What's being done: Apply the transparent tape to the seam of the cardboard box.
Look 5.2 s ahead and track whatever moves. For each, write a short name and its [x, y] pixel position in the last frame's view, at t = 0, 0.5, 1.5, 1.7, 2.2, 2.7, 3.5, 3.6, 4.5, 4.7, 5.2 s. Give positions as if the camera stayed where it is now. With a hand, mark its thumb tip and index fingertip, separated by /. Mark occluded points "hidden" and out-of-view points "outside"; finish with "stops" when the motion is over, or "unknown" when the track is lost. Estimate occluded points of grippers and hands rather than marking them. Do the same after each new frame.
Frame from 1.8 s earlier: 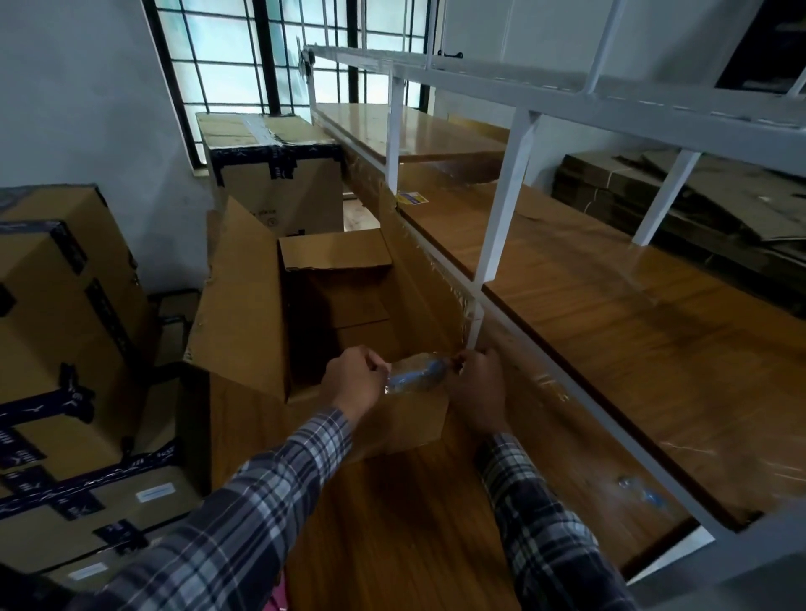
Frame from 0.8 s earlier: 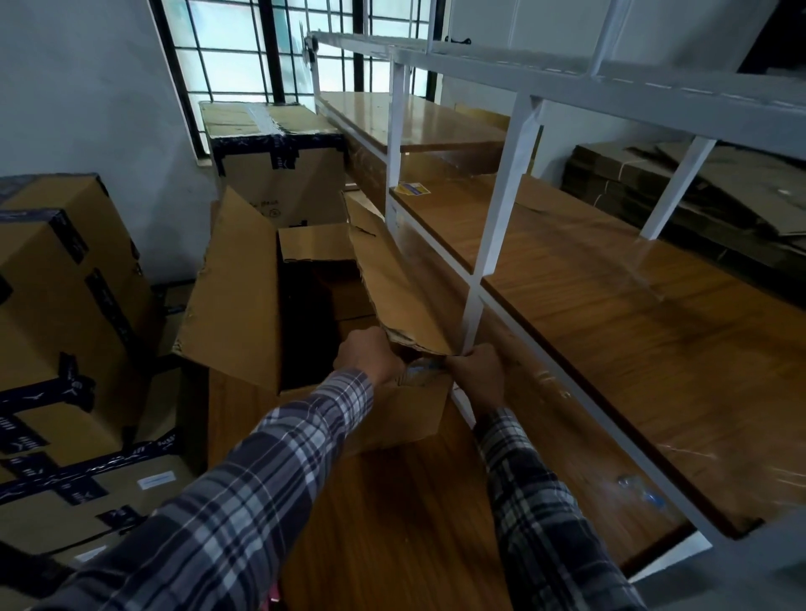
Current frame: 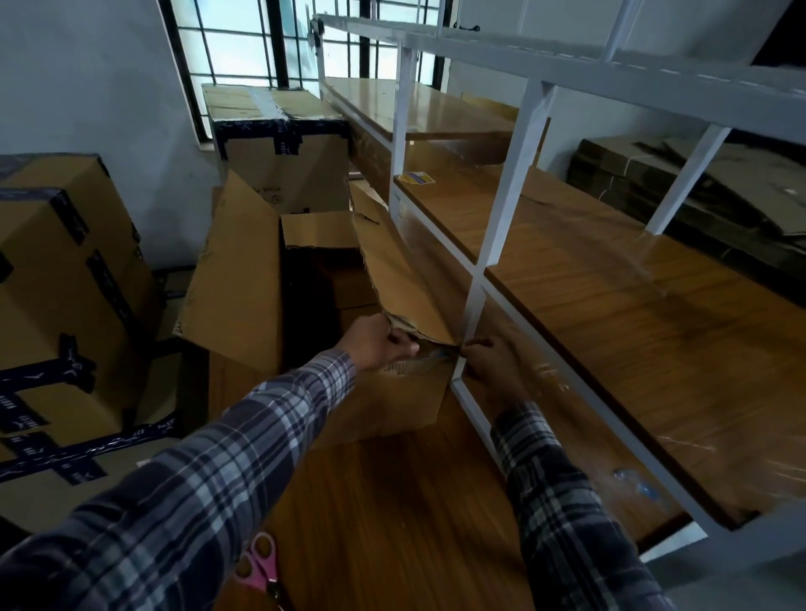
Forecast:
brown cardboard box with flaps: [343, 315] [345, 316] [344, 317] [345, 318] [345, 317] [346, 318] [344, 316] [346, 316] [347, 312] [350, 311] [324, 308]
strip of transparent tape with blue print: [422, 360] [424, 367] [432, 364] [432, 360] [434, 360] [434, 361] [429, 357] [431, 357] [434, 361] [436, 359] [394, 362]
left hand: [416, 348]/[405, 341] [405, 363]/[414, 367] [411, 361]/[411, 366] [411, 360]/[412, 365] [412, 357]/[412, 364] [413, 358]/[410, 366] [423, 356]/[421, 358] [424, 354]/[422, 356] [421, 358]/[425, 357] [423, 356]/[425, 357] [380, 358]/[391, 342]
right hand: [464, 356]/[463, 348] [445, 354]/[423, 346] [458, 357]/[449, 356] [459, 354]/[451, 357] [456, 365]/[461, 355] [453, 361]/[442, 357] [436, 362]/[428, 357] [434, 354]/[431, 353] [444, 360]/[437, 343] [441, 353]/[454, 309] [408, 330]/[418, 304]

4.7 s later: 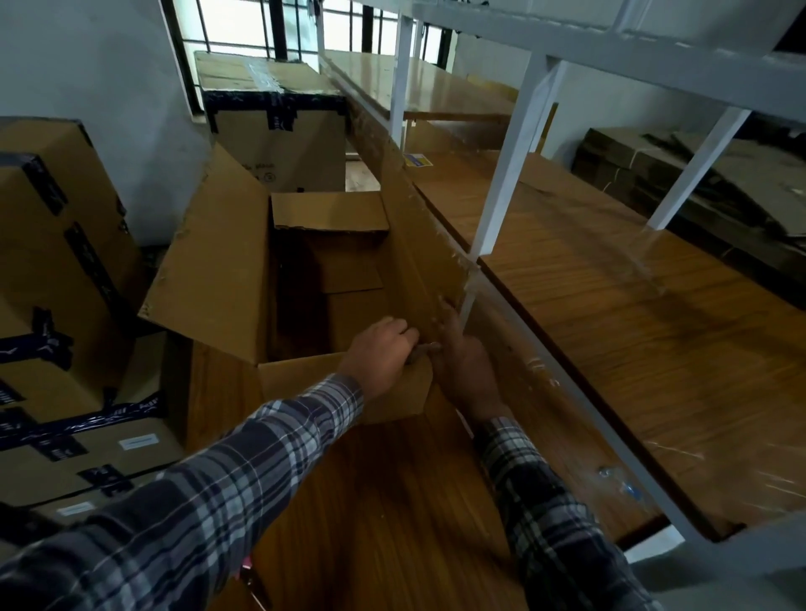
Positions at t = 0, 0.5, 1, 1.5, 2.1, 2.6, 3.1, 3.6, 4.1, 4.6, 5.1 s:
brown cardboard box with flaps: [334, 296] [307, 291] [289, 291] [288, 289] [288, 291] [288, 293] [287, 294] stops
strip of transparent tape with blue print: [422, 349] [379, 351] [350, 357] stops
left hand: [409, 345]/[411, 347] [363, 346]/[376, 330] [346, 345]/[359, 338] [339, 350]/[350, 348] [352, 353]/[356, 353] [324, 360]/[342, 352] [331, 352]/[335, 349] [318, 356]/[330, 352] [343, 351]/[351, 345] [337, 355]/[348, 351] [330, 354]/[343, 340]
right hand: [428, 343]/[443, 298] [394, 318]/[406, 291] [372, 352]/[377, 356] [365, 349]/[369, 357] [368, 355]/[366, 360] [369, 358]/[370, 365] [383, 355]/[386, 360] [379, 354]/[378, 361] [368, 356]/[363, 356] [363, 353]/[362, 356] [361, 350]/[366, 356]

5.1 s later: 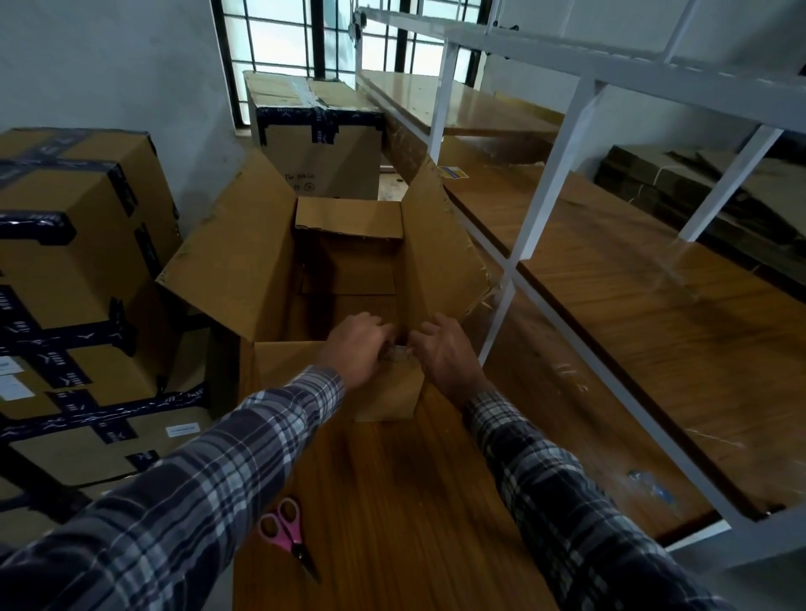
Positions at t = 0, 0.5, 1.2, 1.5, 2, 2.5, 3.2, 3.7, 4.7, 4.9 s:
left hand: [381, 347]/[392, 334] [371, 349]/[383, 346] [391, 344]/[401, 342] [383, 348]/[394, 336] [380, 346]/[391, 340] [372, 344]/[377, 327] [389, 350]/[398, 336] [375, 355]/[391, 354] [378, 354]/[393, 338] [395, 345]/[400, 342]

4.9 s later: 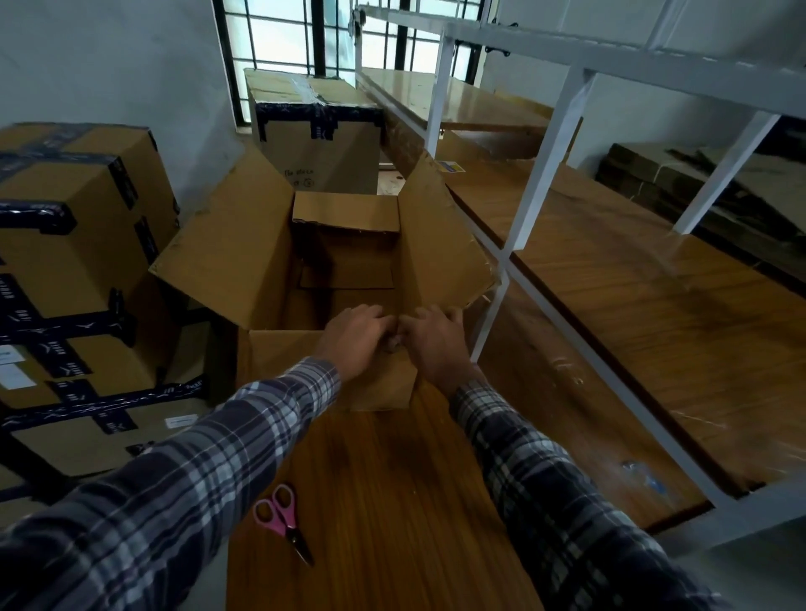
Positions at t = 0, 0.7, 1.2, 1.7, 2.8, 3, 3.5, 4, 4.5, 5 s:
left hand: [389, 333]/[394, 330] [375, 338]/[377, 332] [362, 339]/[377, 334] [378, 340]/[388, 338] [376, 343]/[376, 346] [365, 340]/[379, 341] [376, 342]/[368, 338] [385, 339]/[394, 334] [374, 339]/[381, 343] [367, 314]/[371, 311]
right hand: [401, 334]/[401, 332] [416, 340]/[419, 339] [413, 341]/[420, 341] [407, 335]/[400, 335] [419, 338]/[403, 339] [426, 338]/[413, 338] [413, 349]/[412, 338] [411, 340]/[413, 341] [425, 341]/[422, 344] [433, 326]/[438, 321]

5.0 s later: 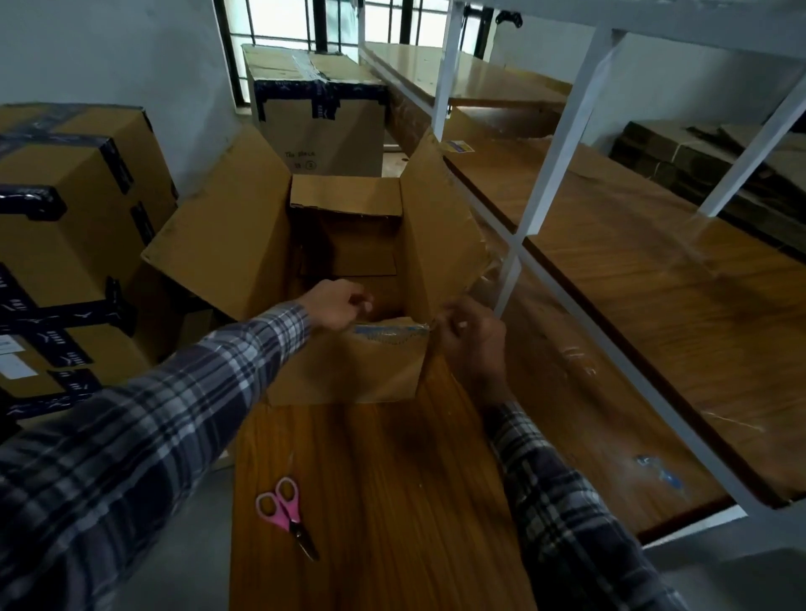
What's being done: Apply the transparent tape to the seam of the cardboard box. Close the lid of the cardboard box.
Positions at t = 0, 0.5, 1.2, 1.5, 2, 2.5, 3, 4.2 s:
brown cardboard box with flaps: [340, 272] [351, 282] [351, 275] [352, 274] [349, 274] [347, 275] [323, 283] [309, 276]
left hand: [370, 303]/[375, 301] [379, 304]/[352, 315] [369, 249]/[358, 255] [365, 246]/[354, 251] [364, 249]/[351, 256] [371, 284]/[366, 278] [308, 270]/[316, 272] [309, 311]/[322, 300]
right hand: [440, 317]/[445, 311] [447, 310]/[437, 325] [451, 312]/[439, 334] [448, 312]/[439, 335] [451, 313]/[438, 335] [446, 310]/[440, 313] [362, 328]/[384, 304] [323, 309]/[394, 318]

